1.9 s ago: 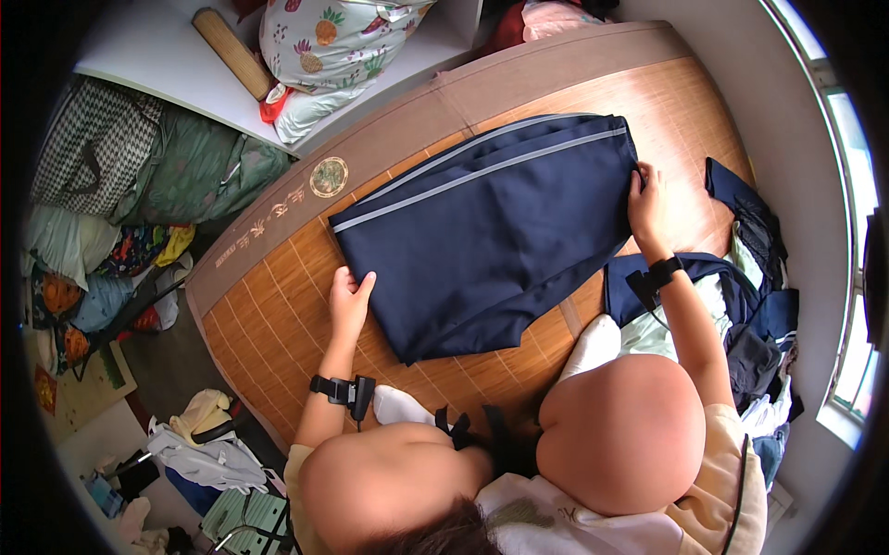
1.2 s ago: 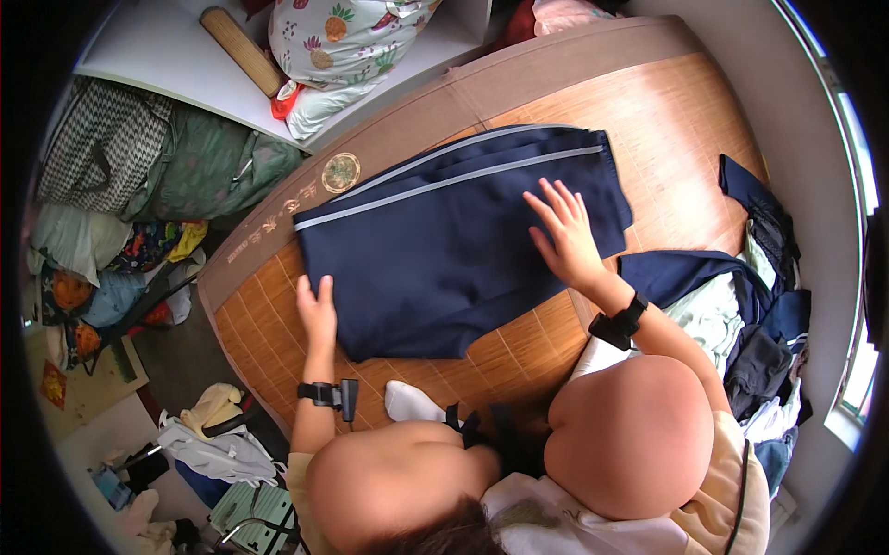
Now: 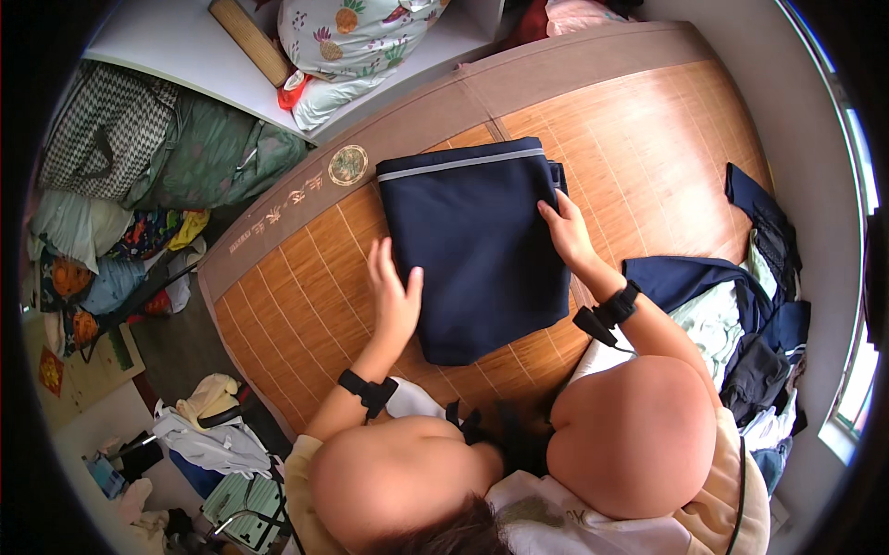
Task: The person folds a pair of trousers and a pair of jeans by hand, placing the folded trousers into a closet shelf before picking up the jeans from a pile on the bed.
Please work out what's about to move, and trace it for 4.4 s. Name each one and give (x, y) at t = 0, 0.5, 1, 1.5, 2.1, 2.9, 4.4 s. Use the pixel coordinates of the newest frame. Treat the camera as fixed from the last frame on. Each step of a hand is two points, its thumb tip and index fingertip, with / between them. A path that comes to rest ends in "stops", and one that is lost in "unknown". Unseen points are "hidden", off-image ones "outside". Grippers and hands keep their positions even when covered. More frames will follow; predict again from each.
dark navy trousers with a grey stripe: (475, 250) (477, 248) (473, 246) (441, 218) (468, 238) (477, 245) (486, 246)
left hand: (414, 268)/(388, 238) (429, 255)/(423, 240) (427, 251)/(413, 239) (384, 203)/(379, 177) (466, 305)/(487, 277) (439, 280)/(410, 252) (467, 247)/(446, 214)
right hand: (538, 202)/(535, 195) (548, 200)/(558, 182) (483, 261)/(468, 225) (516, 226)/(511, 180) (534, 212)/(495, 196) (510, 154)/(527, 142) (530, 259)/(526, 271)

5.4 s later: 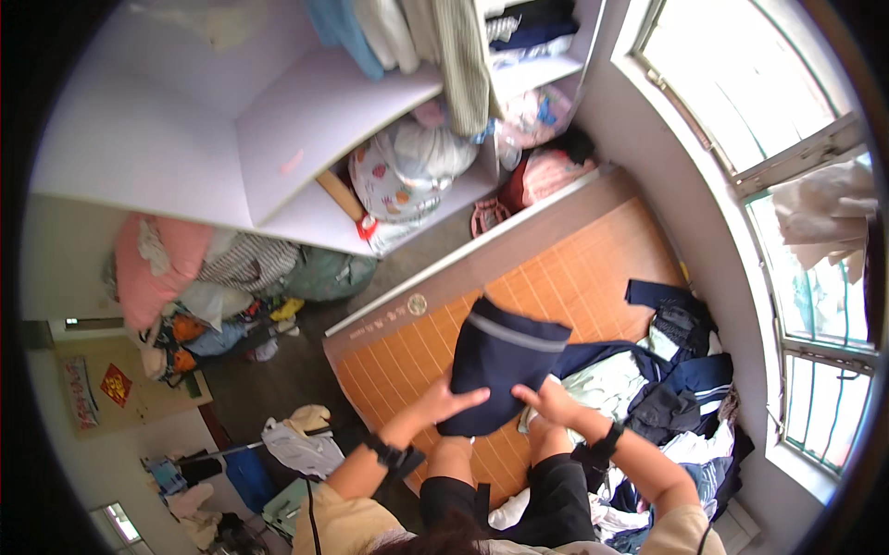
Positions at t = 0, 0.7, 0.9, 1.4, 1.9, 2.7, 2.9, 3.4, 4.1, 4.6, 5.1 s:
dark navy trousers with a grey stripe: (500, 364) (502, 427) (534, 108) (714, 3) hidden outside outside outside outside outside outside
left hand: (489, 395)/(481, 360) outside/(404, 370) (591, 259)/(451, 145) (708, 3)/outside unknown
right hand: (513, 392)/(512, 376) (571, 440)/(570, 336) (639, 192)/(592, 62) (738, 19)/outside unknown

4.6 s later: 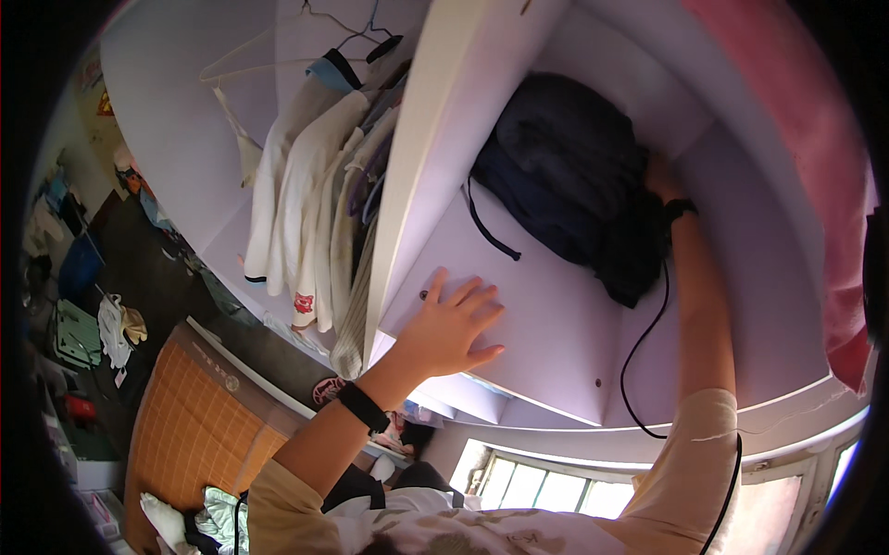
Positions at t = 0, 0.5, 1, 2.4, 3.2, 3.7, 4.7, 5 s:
dark navy trousers with a grey stripe: (635, 247) (622, 244) (619, 237) hidden hidden hidden hidden hidden
left hand: (498, 348)/(501, 309) (489, 344)/(491, 308) (484, 334)/(487, 302) (472, 305)/(508, 302) (260, 541)/(272, 545) (221, 537)/(227, 537) (204, 503)/(207, 501) (186, 473)/(191, 473)
right hand: (633, 166)/(640, 155) (616, 169)/(631, 170) (616, 188)/(629, 182) outside outside outside outside outside

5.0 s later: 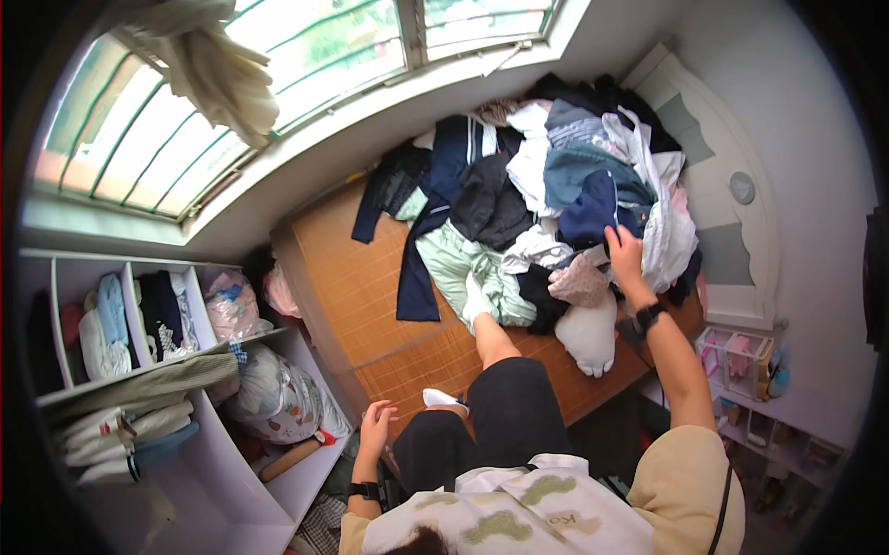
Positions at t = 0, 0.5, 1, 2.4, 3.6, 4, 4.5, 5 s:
blue trousers with white side stripes: (597, 211) (550, 444) (509, 446) (507, 474) (388, 459) (433, 544) outside outside
left hand: (387, 408)/(389, 403) (433, 435)/(401, 407) (476, 505)/(450, 484) (454, 502)/(426, 496) (385, 497)/(364, 482) outside outside outside
right hand: (607, 230)/(613, 238) (542, 512)/(556, 502) (615, 388)/(613, 372) outside (393, 496)/(381, 476) (527, 499)/(502, 508) unknown

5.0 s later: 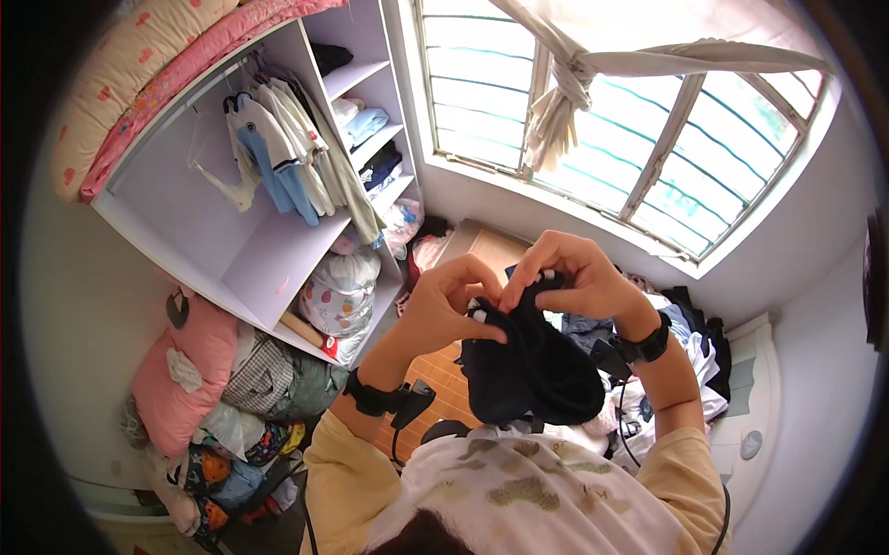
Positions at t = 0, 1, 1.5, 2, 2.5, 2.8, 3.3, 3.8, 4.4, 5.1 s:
blue trousers with white side stripes: (525, 361) (460, 363) (420, 367) (407, 363) (406, 382) (395, 384) (385, 377) (384, 381) (388, 349) (381, 285)
left hand: (501, 341)/(497, 288) (439, 340)/(435, 316) (410, 355)/(406, 336) (383, 358)/(374, 340) (395, 380)/(386, 363) (380, 375)/(369, 359) (369, 378)/(359, 364) (362, 364)/(350, 353) (369, 329)/(357, 319) (334, 221)/(317, 183)
right hand: (536, 305)/(528, 284) (468, 301)/(475, 273) (467, 365)/(460, 349) (446, 338)/(457, 325) (428, 352)/(443, 357) (420, 370)/(439, 368) (419, 353)/(437, 358) (429, 366)/(443, 359) (430, 326)/(434, 309) (423, 202)/(422, 187)

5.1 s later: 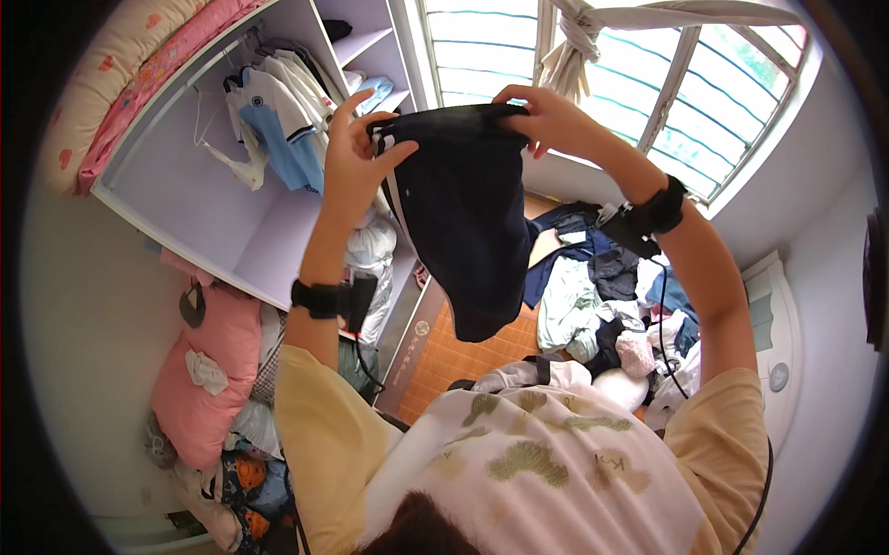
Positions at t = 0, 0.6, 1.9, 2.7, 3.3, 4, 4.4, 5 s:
blue trousers with white side stripes: (465, 208) (448, 254) (524, 219) (475, 320) (474, 318) (469, 327) (468, 328) (479, 318)
left hand: (413, 142)/(390, 105) (436, 187)/(432, 148) (449, 368)/(443, 370) (409, 394)/(404, 393) (418, 397)/(409, 399) (409, 401)/(403, 402) (415, 400)/(409, 402) (404, 405)/(399, 409)
right hand: (503, 121)/(495, 111) (450, 199)/(442, 151) (588, 108)/(567, 78) (524, 232)/(519, 227) (523, 219)/(519, 211) (503, 311)/(493, 301) (517, 317)/(504, 303) (534, 294)/(534, 287)

